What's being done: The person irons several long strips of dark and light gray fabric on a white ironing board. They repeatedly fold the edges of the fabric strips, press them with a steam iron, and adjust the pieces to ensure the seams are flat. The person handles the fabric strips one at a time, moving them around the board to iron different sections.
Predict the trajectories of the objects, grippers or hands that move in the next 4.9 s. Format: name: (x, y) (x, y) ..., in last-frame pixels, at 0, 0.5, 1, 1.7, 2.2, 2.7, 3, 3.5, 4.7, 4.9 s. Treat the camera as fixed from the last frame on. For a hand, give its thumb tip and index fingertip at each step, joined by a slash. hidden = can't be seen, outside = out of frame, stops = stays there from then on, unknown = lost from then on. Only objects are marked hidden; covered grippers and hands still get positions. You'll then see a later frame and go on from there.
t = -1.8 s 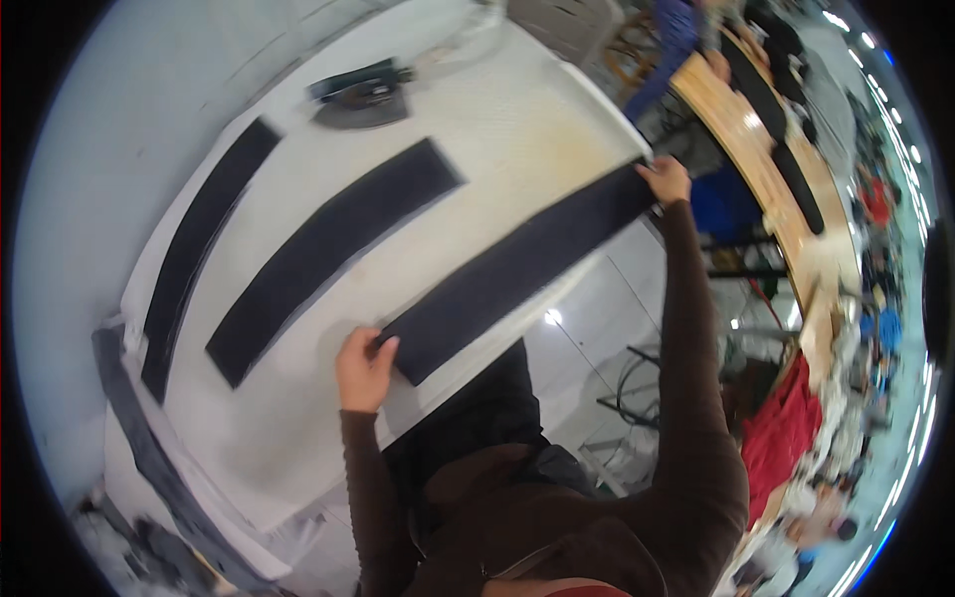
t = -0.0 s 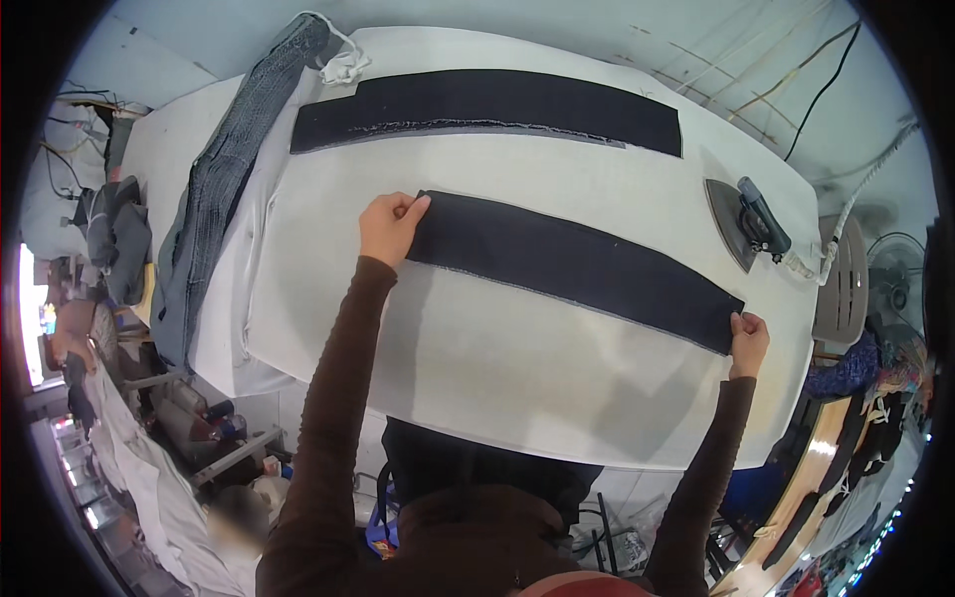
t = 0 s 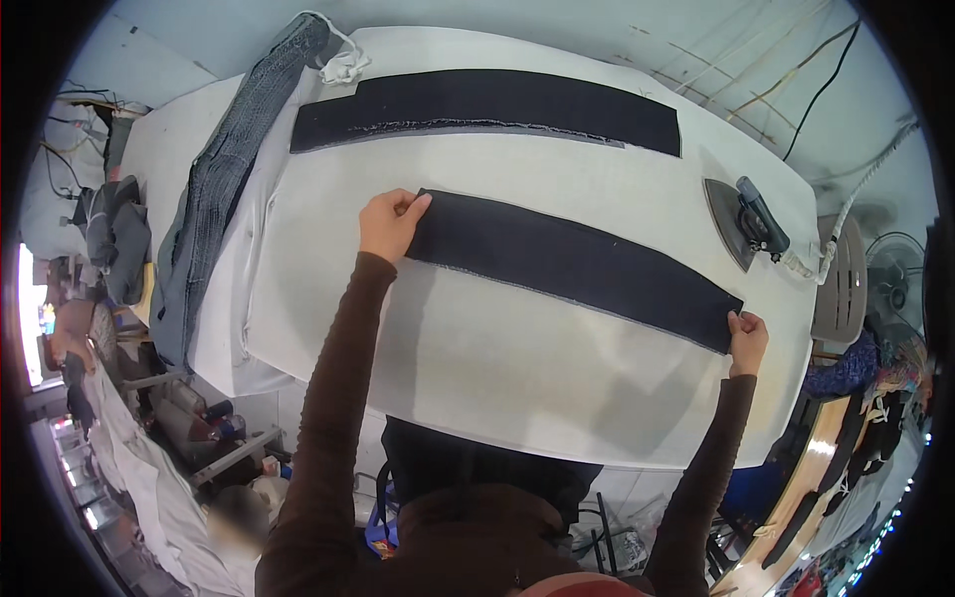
dark folded fabric strip: (579, 264) (577, 258) (554, 87) (512, 91) (464, 102) (461, 97) (514, 68) stops
stack of dark fabric strips: (492, 100) (492, 100) (492, 100) (492, 100) (463, 132) (459, 125) hidden hidden hidden hidden
long gray fabric strip: hidden hidden hidden hidden hidden hidden hidden (188, 210) (277, 390) (289, 390)
left hand: (430, 202)/(418, 208) (418, 212)/(413, 215) (351, 79)/(349, 73) (366, 78)/(356, 82) (313, 121)/(296, 120) (310, 85)/(297, 84) (347, 70)/(327, 73) (184, 205)/(176, 202) (349, 385)/(343, 381) (375, 411)/(369, 409)
right hand: (734, 311)/(740, 317) (739, 304)/(746, 318) (737, 119)/(753, 123) (687, 114)/(694, 124) (622, 111)/(646, 113) (626, 89)/(629, 90) (654, 104)/(666, 111) (662, 303)/(672, 295) (371, 350)/(369, 320) (356, 338)/(363, 315)

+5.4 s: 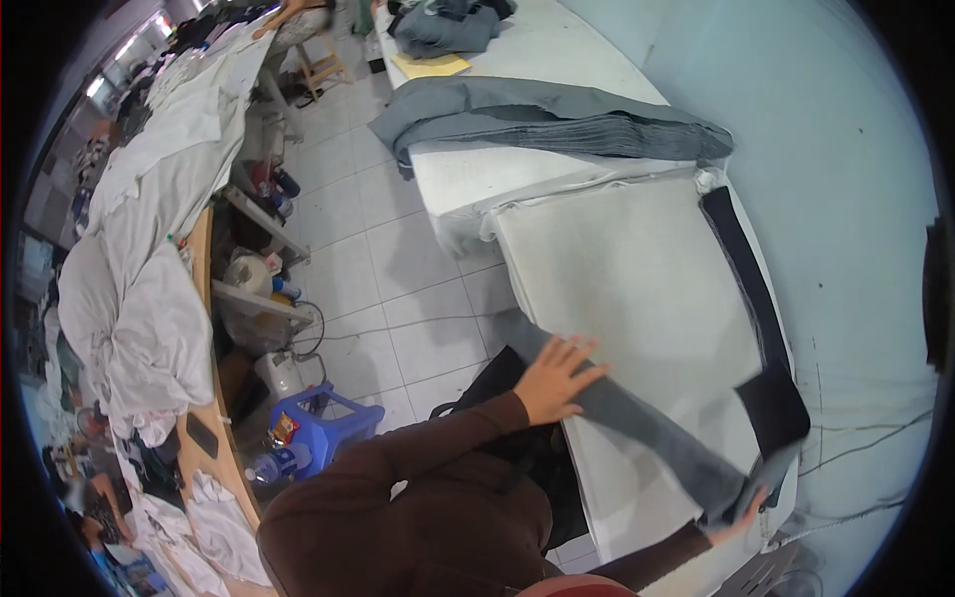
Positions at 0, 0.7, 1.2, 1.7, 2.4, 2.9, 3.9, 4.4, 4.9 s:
long gray fabric strip: (645, 425) (635, 436) (635, 470) (597, 401) (640, 397) (729, 329) (592, 450) (614, 434) (613, 439)
left hand: (579, 410)/(605, 365) (567, 251)/(595, 232) (582, 340)/(604, 307) (527, 268)/(514, 264) (550, 206)/(527, 198) (560, 90)/(557, 92) (476, 154)/(475, 137) (507, 153)/(505, 138) (618, 383)/(630, 373)
right hand: (758, 496)/(757, 479) (660, 589)/(663, 584) outside outside outside outside outside outside/(672, 596) (660, 512)/(677, 507)

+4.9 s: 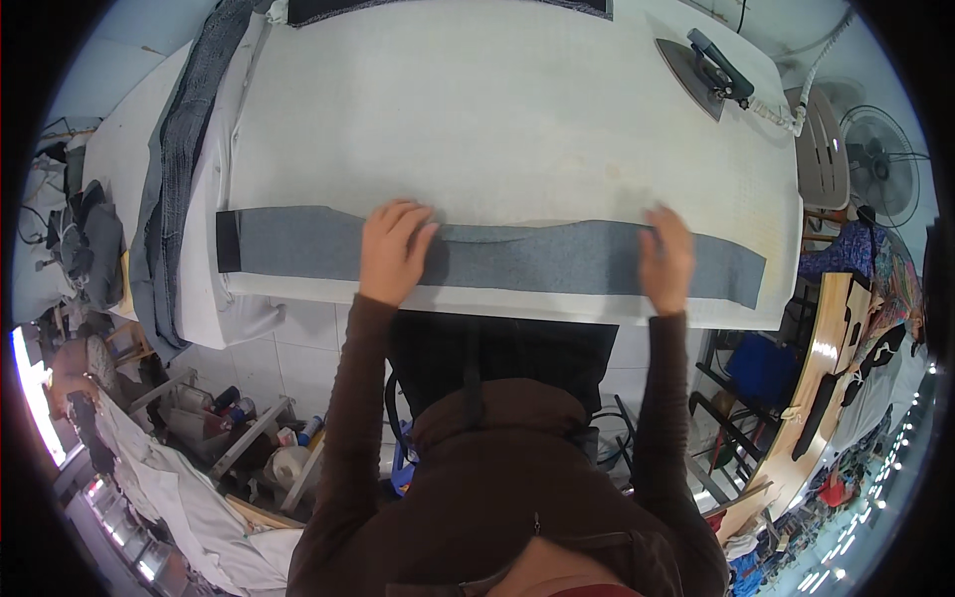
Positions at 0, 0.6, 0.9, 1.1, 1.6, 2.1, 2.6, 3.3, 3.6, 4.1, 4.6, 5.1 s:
long gray fabric strip: (500, 261) (504, 265) (496, 257) (501, 247) (508, 249) (565, 256) (585, 256) (495, 240) (470, 246) (415, 237) (382, 217) (451, 217)
left hand: (429, 230)/(424, 209) (480, 252)/(479, 234) (491, 227)/(482, 219) (478, 210)/(463, 203) (329, 205)/(317, 201) (378, 220)/(368, 204) (526, 236)/(522, 196) (353, 222)/(317, 209) (235, 231)/(223, 231) (186, 226)/(181, 230) (146, 231)/(142, 232) (301, 221)/(288, 211)
right hand: (650, 236)/(659, 214) (526, 239)/(543, 239) (531, 228)/(542, 223) (537, 213)/(545, 202) (747, 254)/(765, 249) (743, 262)/(756, 270) (775, 271)/(779, 277) (784, 272)/(786, 274) (828, 274)/(829, 275) (850, 293)/(853, 295) (755, 224)/(759, 228) (745, 243)/(745, 249)

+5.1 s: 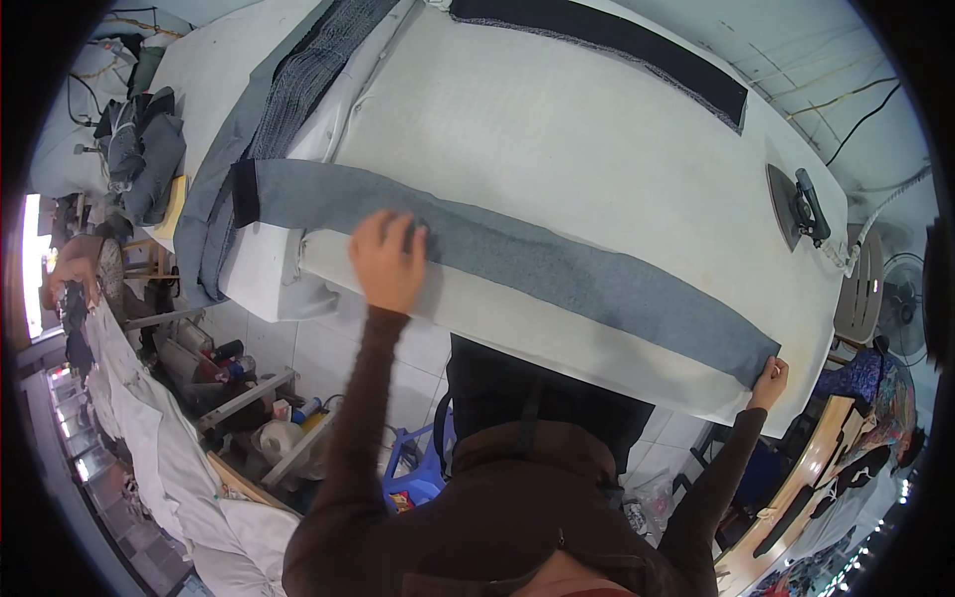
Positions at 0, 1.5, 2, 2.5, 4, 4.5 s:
long gray fabric strip: (522, 257) (575, 270) (540, 255) (512, 248) (641, 296) (645, 297)
left hand: (407, 228)/(397, 213) (487, 204)/(452, 164) (403, 167)/(366, 149) (404, 192)/(395, 176) (611, 287)/(615, 244) (631, 298)/(641, 258)
right hand: (775, 355)/(773, 359) (769, 343)/(774, 344) (729, 318)/(753, 304) unknown

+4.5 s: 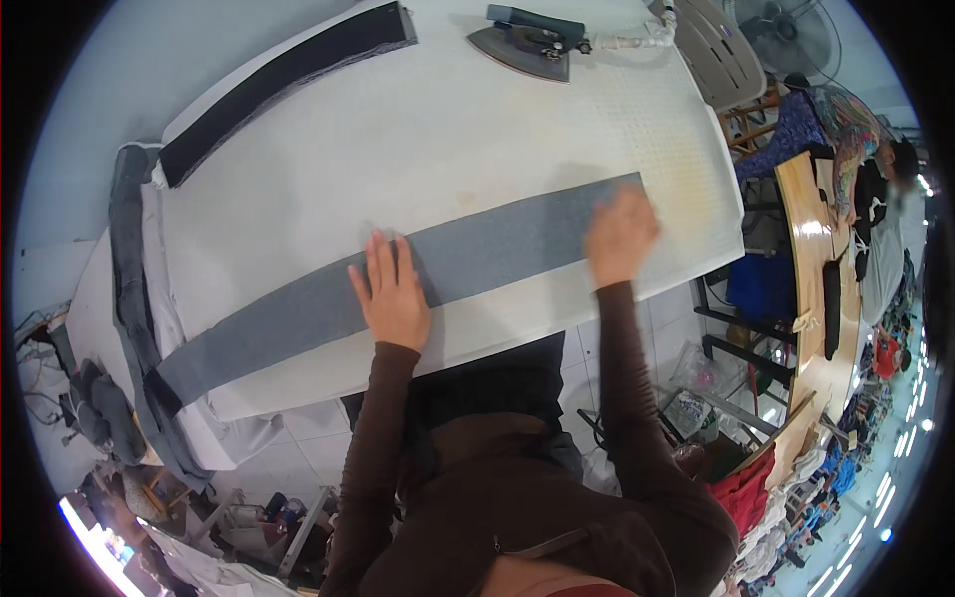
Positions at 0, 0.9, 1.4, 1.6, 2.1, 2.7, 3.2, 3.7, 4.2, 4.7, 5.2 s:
long gray fabric strip: (412, 270) (429, 263) (429, 263) (429, 263) (429, 263) (429, 263) (449, 261) (447, 259) (446, 260) (440, 262) (428, 267)
left hand: (421, 273)/(399, 235) (437, 269)/(414, 232) (443, 293)/(410, 255) (446, 293)/(415, 254) (448, 262)/(421, 221) (555, 203)/(548, 189) (580, 197)/(587, 189) (592, 206)/(604, 191) (600, 206)/(610, 190) (614, 230)/(612, 190) (619, 228)/(615, 189)
right hand: (596, 205)/(616, 190) (581, 356)/(586, 361) (547, 354)/(541, 360) (555, 355)/(548, 359) (633, 328)/(629, 323) (646, 182)/(641, 168) (635, 180)/(633, 175) (640, 184)/(635, 178) (643, 193)/(635, 185) (646, 121)/(639, 105) (505, 30)/(523, 24)

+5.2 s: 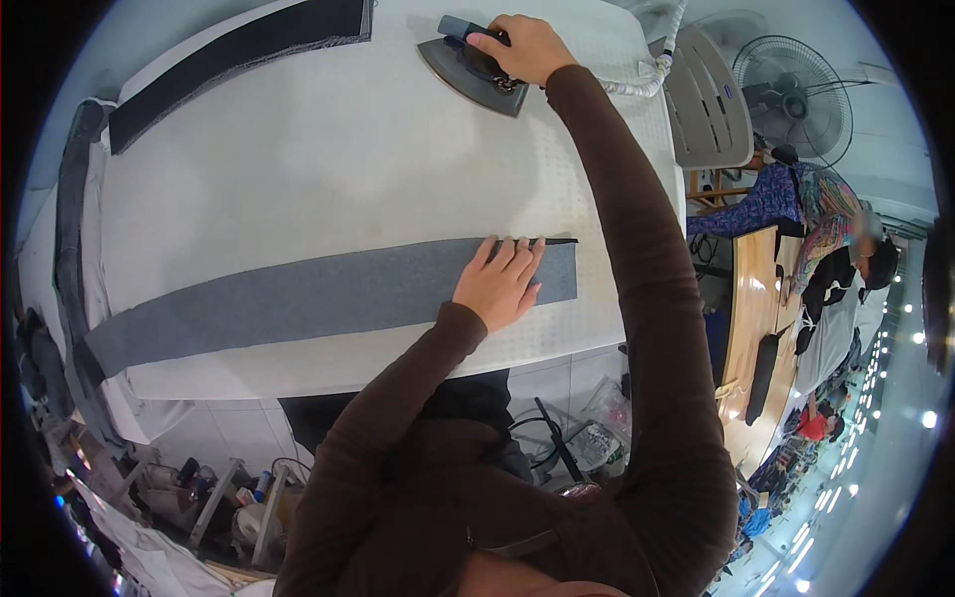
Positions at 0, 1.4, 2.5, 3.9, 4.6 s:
steam iron: (476, 66) (599, 229) (583, 241) (543, 247) (509, 248)
left hand: (536, 282)/(540, 241) (531, 280)/(539, 247) (477, 260)/(493, 245) (425, 267)/(437, 252) (382, 267)/(389, 255)
right hand: (463, 42)/(490, 36) (587, 235)/(613, 225) (572, 256)/(604, 240) (527, 267)/(561, 244) (488, 270)/(528, 244)

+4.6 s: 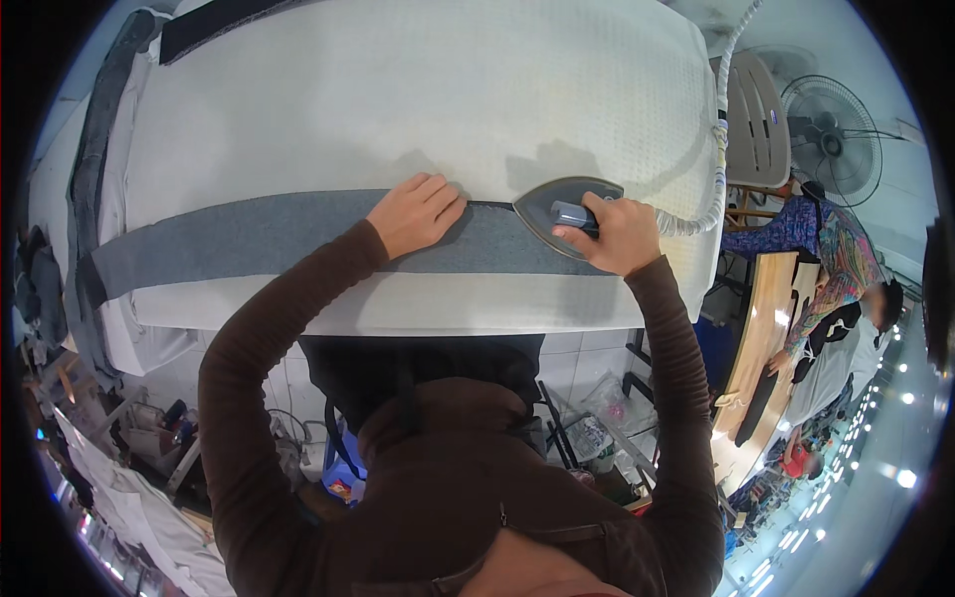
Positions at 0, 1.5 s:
steam iron: (573, 216) (512, 208)
left hand: (445, 212)/(456, 200) (393, 215)/(402, 203)
right hand: (555, 232)/(592, 216) (491, 224)/(535, 204)

